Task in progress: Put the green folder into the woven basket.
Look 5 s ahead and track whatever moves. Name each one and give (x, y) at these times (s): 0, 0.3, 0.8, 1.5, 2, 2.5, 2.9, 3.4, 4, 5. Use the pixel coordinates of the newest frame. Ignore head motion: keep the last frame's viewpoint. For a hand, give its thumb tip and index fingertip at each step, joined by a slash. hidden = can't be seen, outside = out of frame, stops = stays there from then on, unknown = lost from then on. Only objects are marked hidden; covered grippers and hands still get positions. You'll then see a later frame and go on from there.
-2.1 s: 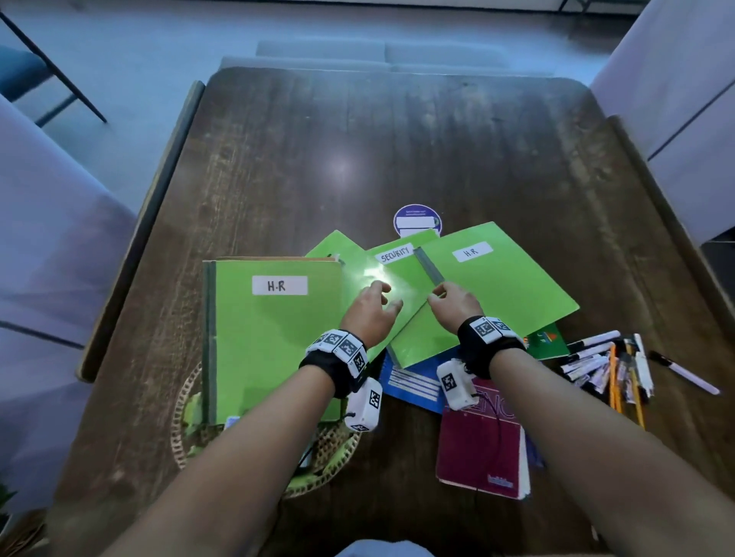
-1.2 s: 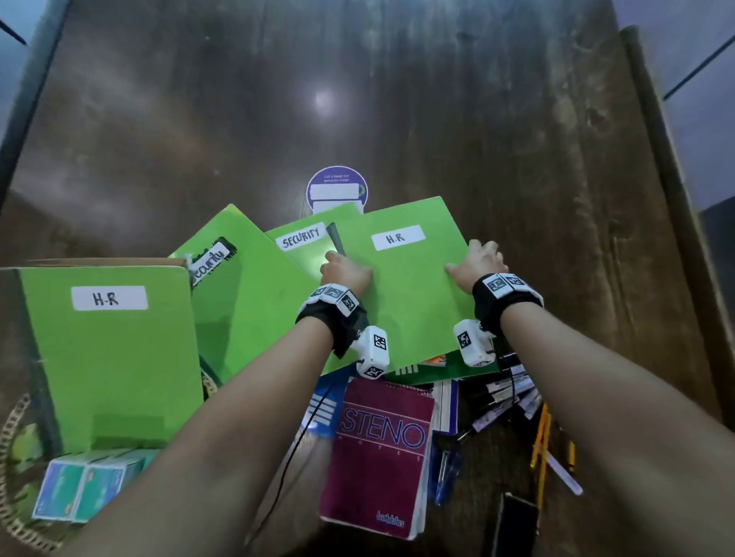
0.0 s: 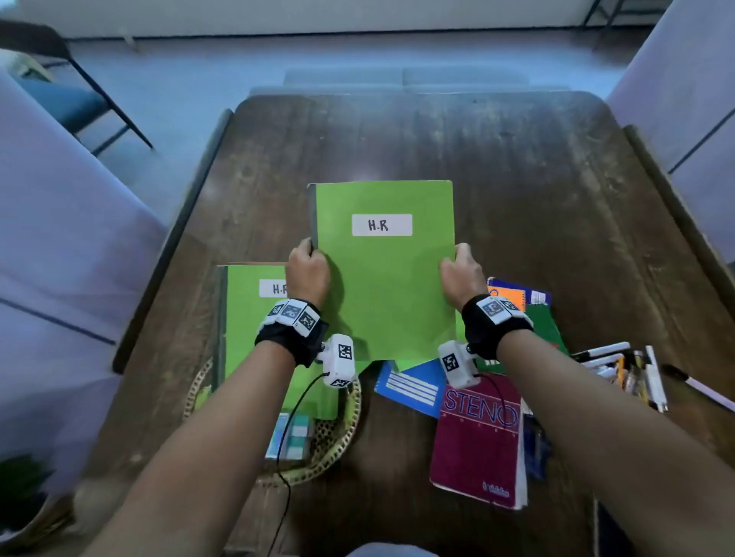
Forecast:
green folder labeled H.R: (385, 271) (311, 292) (283, 341) (285, 343) (276, 334) (276, 334) (276, 334) (276, 334) (276, 334) hidden
green folder with scribbled Security label: (369, 292) (369, 292) (369, 292) (369, 292) (369, 292) (364, 287) (416, 294) (428, 297) (425, 262) (278, 339)
left hand: (313, 255)/(323, 253) (244, 278)/(241, 269) (217, 331)/(213, 322) (265, 298)/(258, 280) (370, 310)/(363, 301) (391, 310)/(384, 297) (401, 295)/(381, 279) (385, 296)/(373, 286) (371, 260)/(374, 252) (222, 334)/(218, 327)
right hand: (449, 262)/(453, 255) (368, 291)/(375, 276) (334, 340)/(335, 341) (345, 327)/(347, 327) (403, 302)/(408, 295) (410, 306)/(415, 298) (474, 307)/(480, 288) (484, 309)/(493, 298) (475, 274)/(484, 257) (329, 344)/(328, 342)

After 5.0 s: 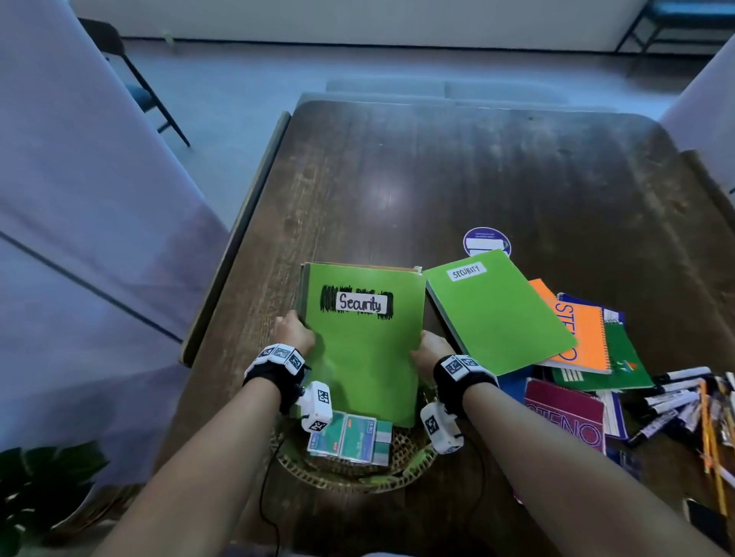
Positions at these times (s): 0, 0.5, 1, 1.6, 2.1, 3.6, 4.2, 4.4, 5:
green folder labeled SECURITY: (500, 312) (500, 312) (500, 312) (508, 302) (508, 302) (374, 342) (365, 344) (361, 342) (361, 324)
brown folder: (363, 266) (363, 266) (363, 266) (363, 266) (363, 266) hidden hidden hidden (364, 249)
left hand: (305, 334)/(299, 326) (308, 334)/(292, 316) (411, 293)/(408, 297) (478, 312)/(460, 300) (465, 321)/(439, 307) (311, 333)/(312, 327) (329, 321)/(305, 313) (321, 326)/(306, 315) (314, 316)/(313, 303)
right hand: (412, 350)/(408, 349) (419, 346)/(425, 333) (459, 317)/(461, 326) (530, 305)/(538, 297) (526, 304)/(543, 295) (431, 347)/(431, 343) (407, 334)/(421, 322) (406, 328)/(421, 323) (414, 314)/(412, 306)

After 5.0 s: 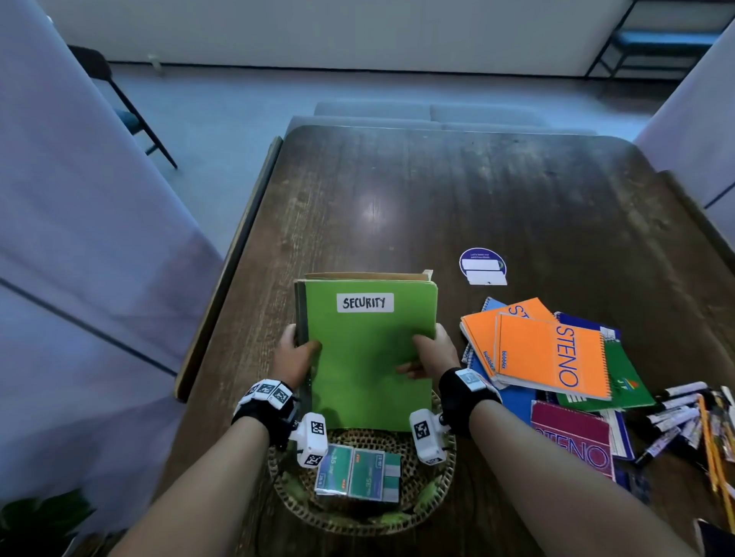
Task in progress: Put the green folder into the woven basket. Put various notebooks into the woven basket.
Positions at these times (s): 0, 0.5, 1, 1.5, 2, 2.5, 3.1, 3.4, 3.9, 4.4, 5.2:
green folder labeled SECURITY: (366, 354) (367, 367) (363, 371) (361, 363) stops
orange steno pad: (552, 356) (552, 356) (552, 356) (552, 356) (552, 356) (546, 358) (518, 356) (513, 351) (475, 307) (367, 358) (350, 392)
left hand: (317, 346)/(315, 333) (324, 347)/(312, 342) (320, 359)/(294, 325) (439, 335)/(442, 332) (550, 341)/(549, 344) (563, 338)/(548, 319) (507, 334)/(506, 329) (500, 328)/(498, 320) (448, 315)/(453, 310) (334, 374)/(334, 361) (305, 389)/(306, 397)
right hand: (418, 341)/(416, 333) (413, 362)/(417, 340) (405, 364)/(426, 333) (492, 363)/(484, 366) (599, 383)/(610, 375) (606, 370)/(597, 352) (561, 351)/(576, 334) (554, 347)/(579, 333) (510, 308)/(502, 305) (398, 361)/(391, 354) (386, 392)/(389, 397)

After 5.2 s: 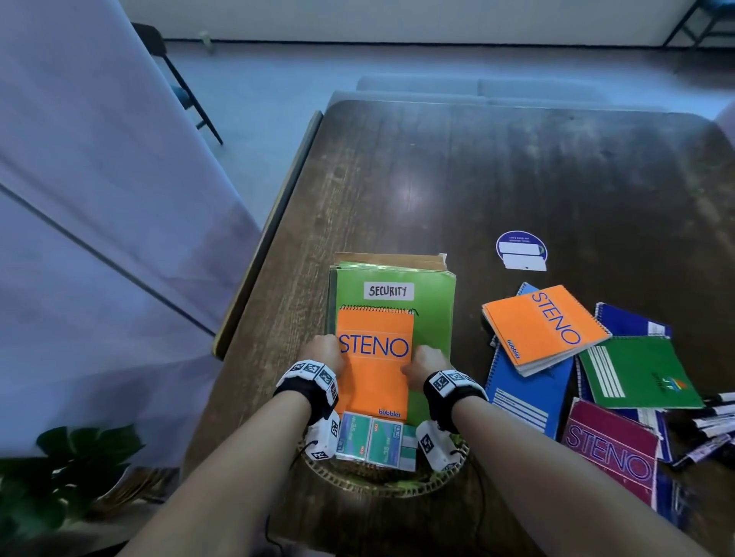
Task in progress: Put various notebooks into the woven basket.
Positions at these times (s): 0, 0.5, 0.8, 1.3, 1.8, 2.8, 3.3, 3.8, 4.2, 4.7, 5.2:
orange steno pad: (544, 326) (544, 326) (544, 326) (517, 335) (513, 337) (409, 316) (366, 360) (370, 361) (379, 361) stops
maroon steno pad: (612, 453) (612, 453) (612, 453) (612, 453) (612, 453) (612, 453) (612, 453) (612, 453) (612, 453) (612, 453) (617, 481)
left hand: (331, 356)/(332, 364) (416, 335)/(407, 346) (519, 317)/(498, 326) (536, 305)/(520, 295) (525, 318)/(504, 307) (376, 316)/(384, 307) (330, 351)/(326, 357) (334, 352)/(332, 359) (360, 341)/(363, 346) (565, 399)/(544, 397) (584, 426)/(574, 408)
right hand: (410, 367)/(412, 372) (450, 351)/(450, 358) (541, 343)/(551, 334) (564, 340)/(578, 342) (575, 333)/(573, 328) (453, 325)/(446, 303) (403, 344)/(408, 354) (394, 347)/(405, 334) (435, 348)/(436, 348) (604, 411)/(609, 406) (635, 440)/(635, 423)

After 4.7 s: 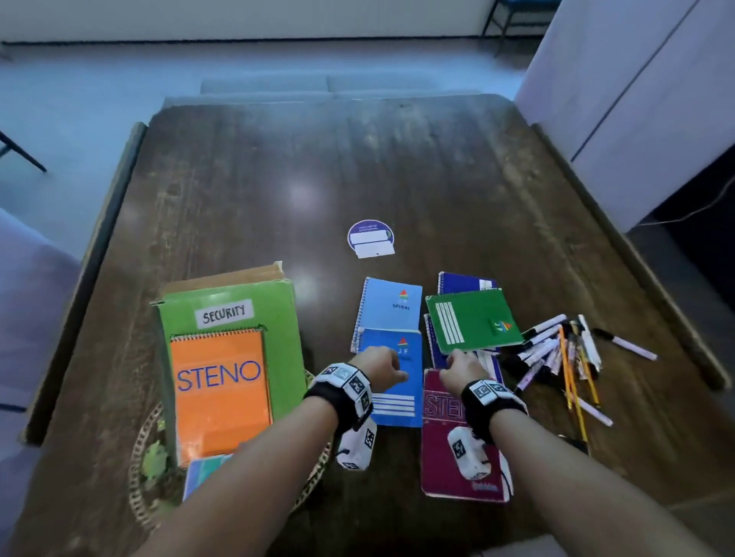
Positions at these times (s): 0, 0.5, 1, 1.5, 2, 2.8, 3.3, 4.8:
green folder labeled SECURITY: (276, 350) (276, 350) (276, 350) (276, 350) (276, 350) (276, 350) (228, 316) (264, 314)
orange steno pad: (214, 385) (214, 385) (214, 385) (214, 385) (214, 385) (214, 385) (242, 379) (258, 361)
orange steno pad: (220, 394) (220, 394) (220, 394) (220, 394) (220, 394) (207, 361) (199, 340) (211, 334)
maroon steno pad: (459, 436) (462, 430) (455, 391) (386, 339) (233, 363) (214, 396) (197, 405) (212, 398)
brown folder: (223, 278) (223, 278) (223, 278) (223, 278) (223, 278) (223, 278) (197, 264) (207, 265)
left hand: (406, 373)/(391, 376) (435, 389)/(427, 374) (426, 352)/(423, 344) (369, 323)/(361, 310) (214, 361)/(205, 342) (200, 377)/(180, 363) (166, 349)/(159, 348) (256, 441)/(257, 443)
right hand: (445, 372)/(450, 365) (476, 387)/(476, 371) (472, 359)/(476, 344) (411, 310)/(403, 303) (266, 338)/(260, 326) (250, 356)/(301, 331) (237, 328)/(280, 317) (266, 430)/(280, 436)

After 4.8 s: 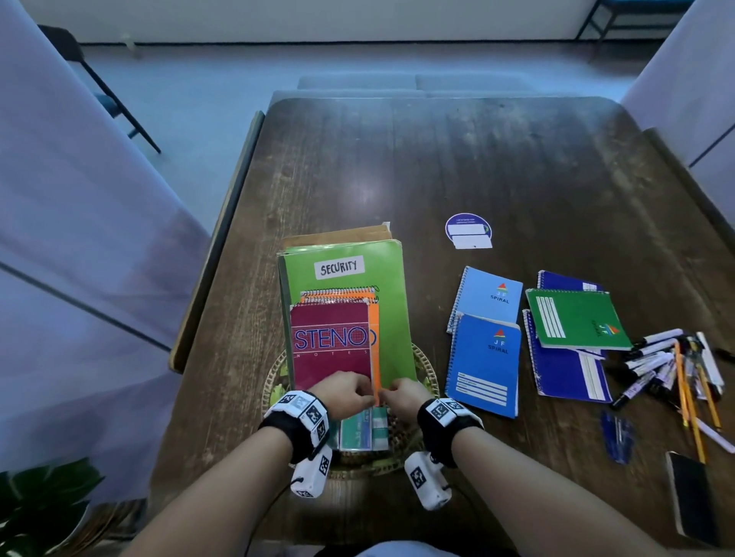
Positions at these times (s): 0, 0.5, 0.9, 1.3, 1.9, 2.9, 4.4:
blue spiral notebook: (485, 364) (485, 364) (488, 362) (493, 366) (497, 331) (336, 363) (360, 326)
left hand: (375, 397)/(372, 400) (476, 342)/(472, 347) (480, 338)/(460, 327) (471, 341)/(465, 341) (468, 317)/(465, 304) (302, 361)/(299, 350) (481, 305)/(475, 311)
right hand: (381, 389)/(388, 399) (489, 350)/(492, 360) (514, 348)/(518, 349) (514, 351)/(520, 350) (520, 310)/(509, 318) (370, 351)/(364, 344) (505, 319)/(510, 326)

